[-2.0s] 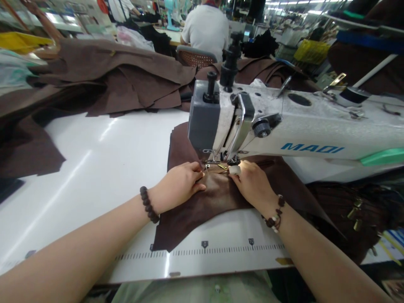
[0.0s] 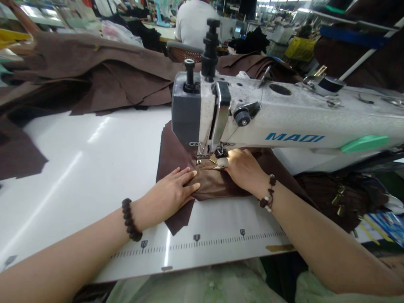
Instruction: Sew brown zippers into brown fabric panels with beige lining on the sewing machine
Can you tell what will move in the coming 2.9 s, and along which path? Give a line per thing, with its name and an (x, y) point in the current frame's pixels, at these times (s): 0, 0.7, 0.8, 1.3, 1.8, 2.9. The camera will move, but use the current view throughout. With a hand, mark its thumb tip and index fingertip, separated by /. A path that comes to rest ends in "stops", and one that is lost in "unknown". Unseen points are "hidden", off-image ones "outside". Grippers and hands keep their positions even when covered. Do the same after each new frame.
brown fabric panel with zipper: (224, 177) (239, 167) (236, 161) (233, 158) (233, 159) (244, 176)
left hand: (193, 194)/(199, 187) (190, 176)/(189, 180) (190, 174)/(185, 180) (190, 172)/(179, 180) unknown
right hand: (226, 164)/(227, 167) (267, 183)/(256, 153) (272, 166)/(258, 154) (274, 148)/(267, 142) (269, 162)/(256, 154) (269, 189)/(259, 174)

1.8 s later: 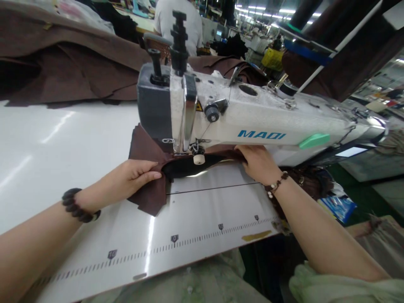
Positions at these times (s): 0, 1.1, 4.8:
brown fabric panel with zipper: (213, 157) (222, 173) (229, 176)
right hand: (245, 159)/(235, 152) (243, 184)/(235, 170) unknown

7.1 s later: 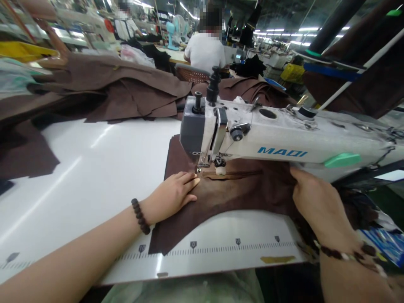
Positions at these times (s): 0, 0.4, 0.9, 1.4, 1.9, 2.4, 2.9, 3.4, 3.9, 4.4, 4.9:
brown fabric panel with zipper: (237, 185) (226, 193) (227, 177) (226, 176) (222, 187) (237, 168) (241, 176) (241, 175) (241, 175) (242, 175) (242, 178)
left hand: (196, 195)/(199, 182) (198, 212)/(199, 195) (194, 172)/(190, 179) (189, 183)/(195, 171) (205, 206)/(204, 182) (190, 179)/(198, 174) (196, 174)/(205, 171) unknown
right hand: (300, 182)/(290, 173) (222, 182)/(220, 184) (220, 184)/(220, 179) (228, 172)/(219, 172) (220, 197)/(213, 183) (217, 199)/(218, 179) (205, 219)/(202, 196) (203, 215)/(203, 190) (202, 216)/(202, 193) stops

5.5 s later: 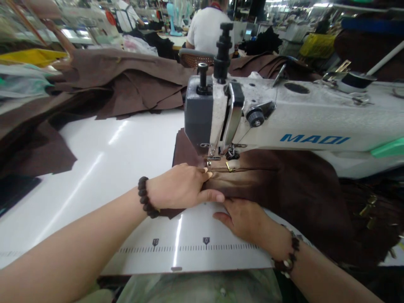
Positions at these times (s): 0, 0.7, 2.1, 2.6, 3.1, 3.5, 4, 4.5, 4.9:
left hand: (224, 195)/(211, 184) (213, 188)/(208, 180) (211, 189)/(212, 170) (210, 189)/(212, 170) (211, 189)/(211, 170) (211, 189)/(209, 172) (212, 189)/(210, 171) (212, 187)/(211, 169) (213, 187)/(210, 173)
right hand: (214, 213)/(214, 198) (220, 182)/(212, 170) (219, 184)/(210, 174) unknown

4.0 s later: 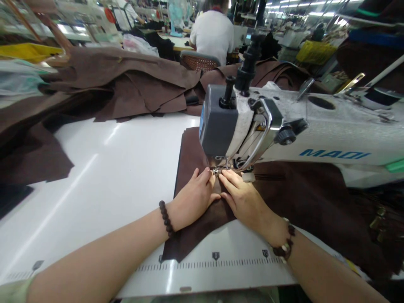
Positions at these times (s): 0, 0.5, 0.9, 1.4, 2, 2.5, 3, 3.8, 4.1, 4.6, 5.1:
brown fabric panel with zipper: (264, 187) (265, 188) (268, 189) (269, 189) (269, 187) (268, 187) (265, 187) (267, 186) (267, 187) (253, 241) (241, 247)
left hand: (219, 198)/(217, 179) (219, 196)/(218, 177) (219, 196)/(216, 181) (219, 195)/(216, 181) (218, 196)/(215, 181) (218, 198)/(218, 180) (217, 196)/(217, 177) (217, 193)/(214, 182) (215, 192)/(214, 182) (211, 189)/(213, 181) (214, 212)/(218, 188)
right hand: (226, 191)/(218, 176) (225, 191)/(217, 175) (226, 191)/(217, 175) (226, 190)/(217, 175) (227, 191)/(218, 176) (226, 191)/(217, 176) (225, 188)/(217, 173) (225, 187)/(217, 172) (224, 189)/(221, 172) (237, 203)/(223, 196) (225, 206)/(217, 197)

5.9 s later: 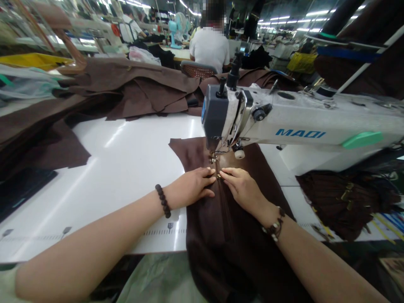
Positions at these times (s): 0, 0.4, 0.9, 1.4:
brown fabric panel with zipper: (234, 217) (242, 231) (249, 235) hidden
left hand: (214, 198)/(217, 183) (198, 271)/(216, 250) (230, 267)/(236, 263) (204, 246)/(207, 237)
right hand: (226, 180)/(219, 174) (231, 191)/(219, 183) unknown

